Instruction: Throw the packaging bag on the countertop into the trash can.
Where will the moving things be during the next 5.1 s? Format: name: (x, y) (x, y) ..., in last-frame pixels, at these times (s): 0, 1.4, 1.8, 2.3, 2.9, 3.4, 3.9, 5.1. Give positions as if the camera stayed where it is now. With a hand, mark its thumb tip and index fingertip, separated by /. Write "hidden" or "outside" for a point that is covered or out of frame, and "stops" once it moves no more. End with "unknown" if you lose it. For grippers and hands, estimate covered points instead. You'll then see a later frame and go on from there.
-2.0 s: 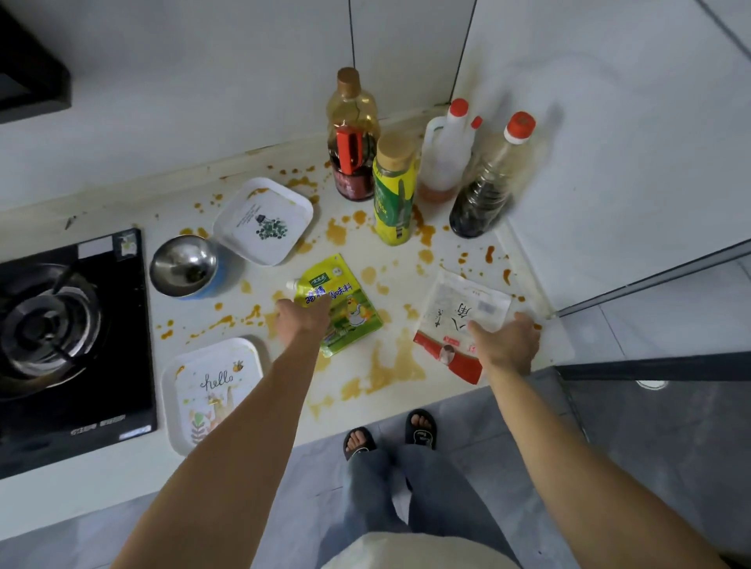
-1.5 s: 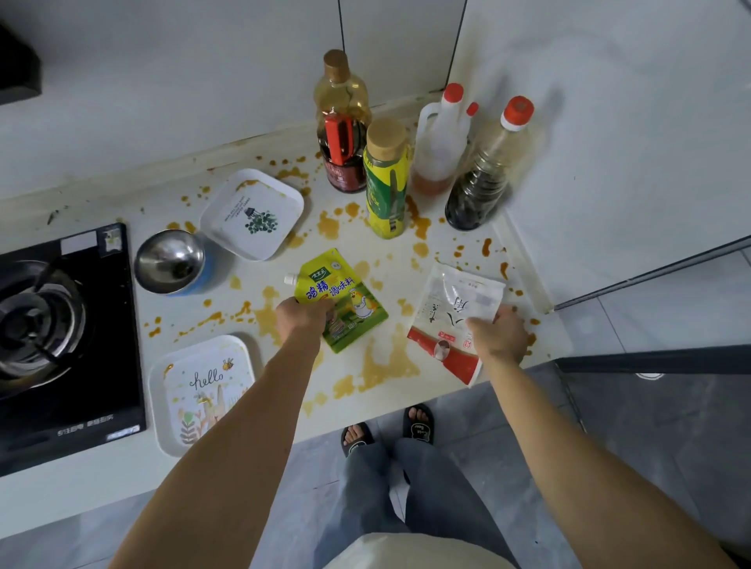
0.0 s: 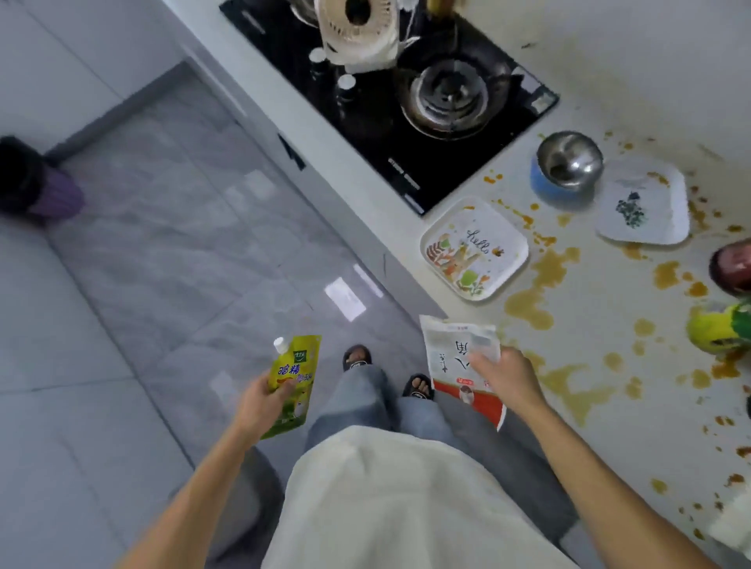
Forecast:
yellow-green spouted seasoning pouch: (292, 384) (90, 339) (37, 314) outside outside outside outside (46, 189)
white and red spice bag: (465, 367) (161, 173) (91, 144) (94, 117) outside (3, 85) (19, 137) (51, 180)
left hand: (291, 384)/(296, 390) (54, 324)/(59, 324) outside outside outside outside outside outside
right hand: (471, 356)/(472, 367) (138, 156)/(146, 162) (52, 123)/(65, 129) (51, 90)/(69, 99) outside outside outside outside

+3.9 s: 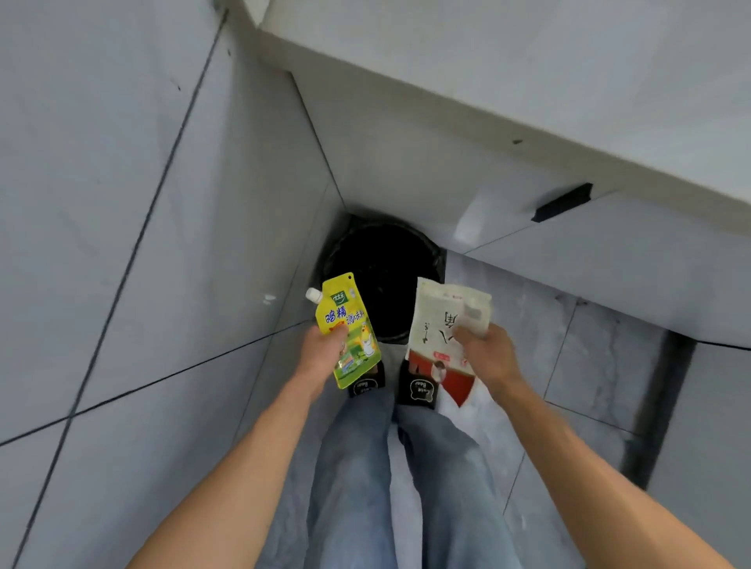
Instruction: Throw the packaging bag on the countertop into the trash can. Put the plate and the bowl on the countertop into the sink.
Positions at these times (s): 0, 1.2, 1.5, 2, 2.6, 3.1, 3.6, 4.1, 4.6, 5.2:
yellow-green spouted seasoning pouch: (347, 328) (371, 263) (371, 263) (371, 263) (371, 263) hidden hidden hidden hidden hidden
white and red spice bag: (447, 338) (391, 284) (391, 284) (391, 284) (391, 284) (391, 284) hidden hidden hidden hidden
left hand: (344, 331)/(351, 337) (313, 427)/(323, 418) (284, 548)/(299, 537) (259, 542)/(274, 544) outside outside outside outside outside outside
right hand: (457, 328)/(454, 329) (500, 419)/(487, 407) outside/(614, 560) outside outside outside outside outside outside outside

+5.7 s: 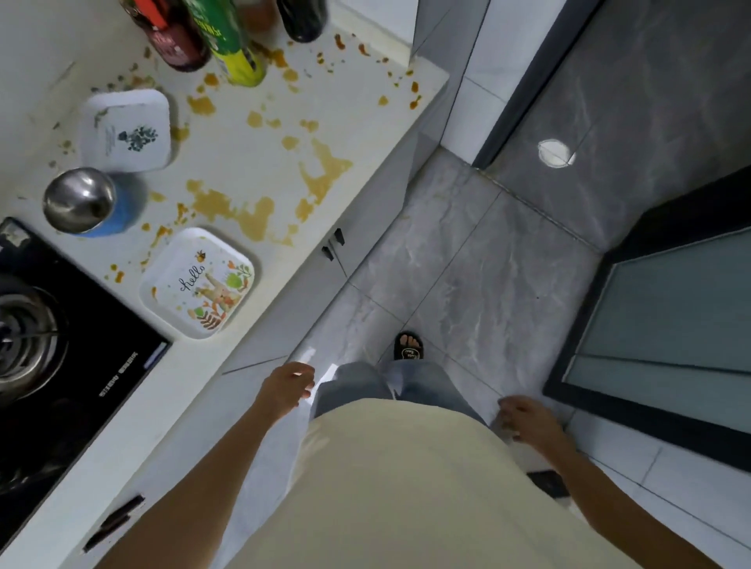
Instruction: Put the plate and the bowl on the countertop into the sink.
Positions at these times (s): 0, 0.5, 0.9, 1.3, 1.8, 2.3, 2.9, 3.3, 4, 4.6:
square 'hello' rabbit plate: (197, 283) (197, 283) (197, 283) (197, 283) (209, 288) (214, 285) (196, 271) (189, 234) (230, 201) (270, 181)
square white plate with green plant print: (126, 131) (126, 131) (126, 131) (126, 131) (121, 131) (132, 133) (161, 136) (218, 169) (239, 137) hidden
left hand: (310, 374)/(313, 377) (296, 431)/(302, 429) (276, 346)/(288, 343) (207, 303)/(216, 299) (175, 321)/(166, 330) (177, 326)/(185, 324) (141, 301)/(177, 306) (124, 263)/(162, 266) (171, 221)/(201, 229) (89, 217)/(105, 230)
right hand: (507, 416)/(500, 413) (411, 255)/(408, 258) (404, 236)/(401, 239) (285, 154)/(281, 156) (147, 97)/(138, 89) (139, 92)/(135, 88) (163, 91)/(187, 104) (221, 133)/(226, 152) (241, 159)/(244, 171) (281, 143)/(270, 152)

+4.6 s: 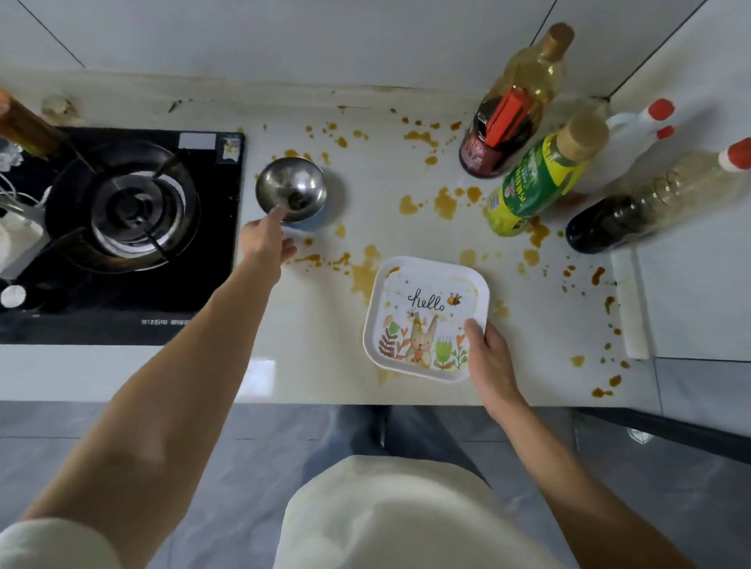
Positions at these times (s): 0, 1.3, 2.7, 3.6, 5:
square 'hello' rabbit plate: (426, 319) (373, 362) outside outside outside
steel bowl with blue outside: (291, 190) (227, 483) outside outside outside
left hand: (284, 210)/(283, 224) (233, 508)/(234, 495) outside outside outside
right hand: (469, 324)/(453, 317) (404, 345)/(395, 351) outside outside outside

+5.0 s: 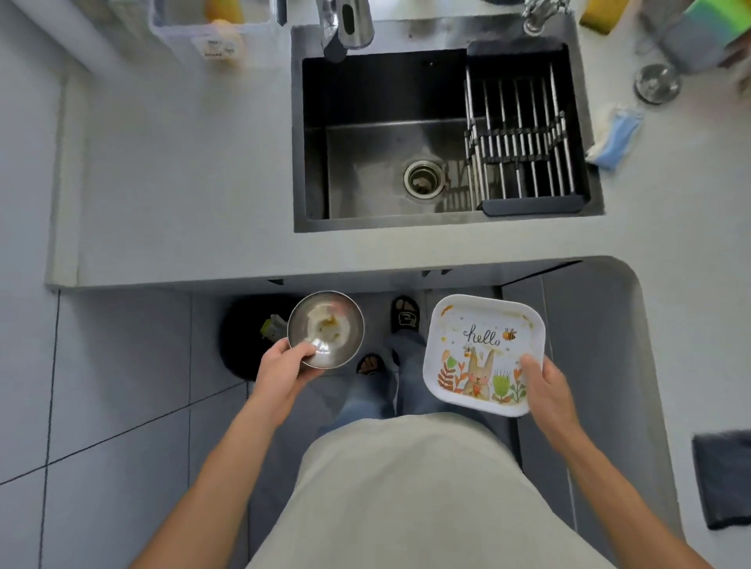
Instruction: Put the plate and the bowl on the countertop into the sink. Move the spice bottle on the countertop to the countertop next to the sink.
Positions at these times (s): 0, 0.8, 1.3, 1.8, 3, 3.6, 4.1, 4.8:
square 'hello' rabbit plate: (483, 354) (423, 153) (414, 186) (418, 192) (424, 190) (424, 190) hidden hidden
steel bowl with blue outside: (326, 330) (349, 157) (352, 178) (356, 181) (359, 185) (359, 185) hidden hidden
left hand: (312, 350)/(312, 347) (345, 181)/(343, 182) (350, 199)/(346, 200) (354, 195)/(347, 197) (337, 250)/(338, 258) (457, 371)/(442, 373) (493, 439)/(486, 445) outside
right hand: (527, 360)/(509, 359) (458, 149)/(448, 153) (443, 180)/(439, 187) (442, 196)/(449, 198) (489, 302)/(479, 300) (372, 521)/(362, 513) outside outside

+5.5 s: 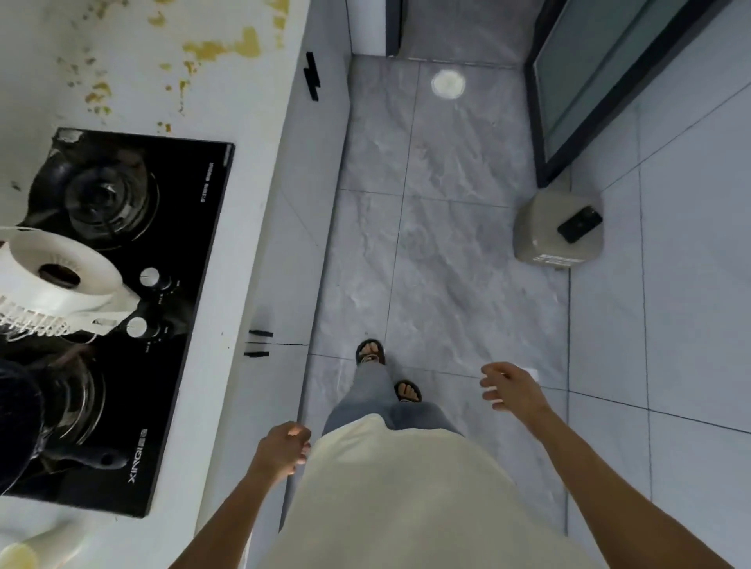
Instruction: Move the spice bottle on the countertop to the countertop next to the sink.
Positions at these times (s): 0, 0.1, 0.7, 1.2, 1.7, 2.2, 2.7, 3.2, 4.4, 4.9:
left hand: (299, 444)/(306, 449) (297, 427)/(304, 432) (333, 215)/(335, 224) (337, 182)/(342, 187) (324, 147)/(330, 145) (318, 24)/(326, 23) outside outside outside outside
right hand: (489, 373)/(483, 376) (480, 332)/(474, 334) (501, 270)/(496, 273) (489, 121)/(485, 128) (425, 29)/(422, 37) (441, 1)/(441, 10) outside outside outside outside

